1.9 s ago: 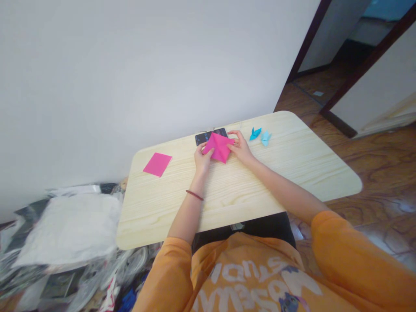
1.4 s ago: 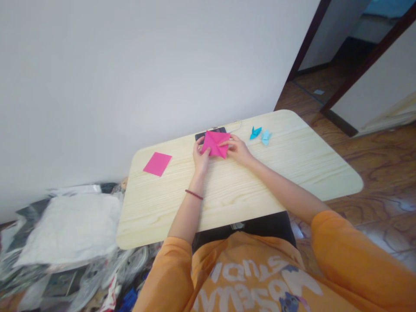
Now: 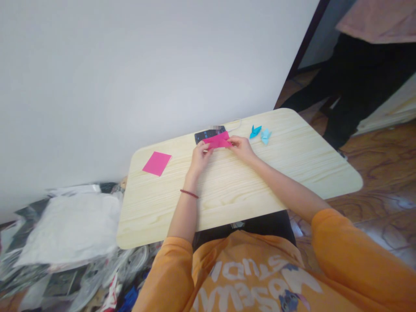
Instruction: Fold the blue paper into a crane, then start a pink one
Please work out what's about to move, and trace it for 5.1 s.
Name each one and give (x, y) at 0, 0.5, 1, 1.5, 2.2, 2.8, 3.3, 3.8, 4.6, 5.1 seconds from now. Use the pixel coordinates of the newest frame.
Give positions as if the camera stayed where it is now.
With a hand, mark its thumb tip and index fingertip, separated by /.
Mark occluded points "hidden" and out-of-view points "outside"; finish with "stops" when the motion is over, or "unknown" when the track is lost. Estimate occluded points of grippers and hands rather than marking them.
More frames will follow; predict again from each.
left hand: (216, 150)/(215, 149) (211, 153)/(220, 148) (215, 149)/(220, 147) (212, 149)/(218, 144) (216, 147)/(220, 145) (220, 145)/(215, 139) (221, 145)/(214, 141) (220, 145)/(214, 143) stops

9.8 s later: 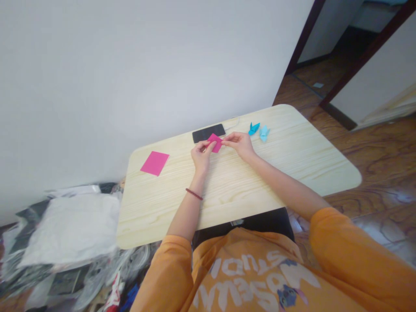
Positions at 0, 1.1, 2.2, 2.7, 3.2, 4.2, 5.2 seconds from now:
left hand: (215, 142)/(212, 144) (220, 143)/(216, 143) (221, 143)/(219, 141) (220, 143)/(218, 140) (214, 141)/(212, 139) (217, 143)/(211, 138) (212, 141)/(207, 137)

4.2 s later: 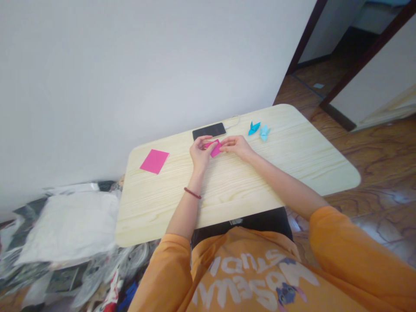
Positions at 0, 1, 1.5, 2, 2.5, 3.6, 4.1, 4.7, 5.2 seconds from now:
left hand: (217, 142)/(211, 137) (212, 140)/(207, 136) (218, 143)/(209, 135) (217, 144)/(212, 139) (216, 142)/(213, 144) (219, 150)/(216, 144) (205, 144)/(203, 142) (218, 146)/(215, 142) (216, 144)/(217, 142)
right hand: (218, 151)/(220, 145) (218, 150)/(221, 144) (219, 149)/(223, 141) (219, 147)/(223, 140) (220, 147)/(224, 141) (221, 148)/(224, 141) (224, 144)/(226, 139) (220, 143)/(225, 141) (220, 140)/(221, 141)

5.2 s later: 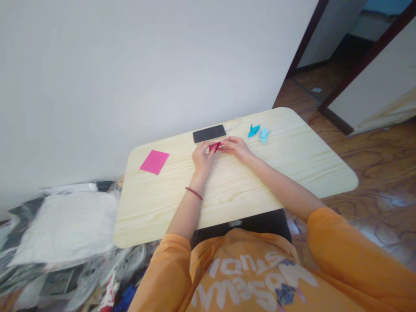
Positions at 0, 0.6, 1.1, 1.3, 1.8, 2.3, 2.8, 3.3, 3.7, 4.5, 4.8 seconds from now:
right hand: (220, 141)/(221, 143) (221, 144)/(223, 143) (221, 146)/(225, 145) (222, 147)/(226, 146) (224, 147)/(226, 147) (219, 144)/(222, 145) (218, 148)/(221, 145) (219, 151)/(222, 147) (219, 152)/(223, 148) (218, 149)/(220, 149) (219, 153)/(219, 150)

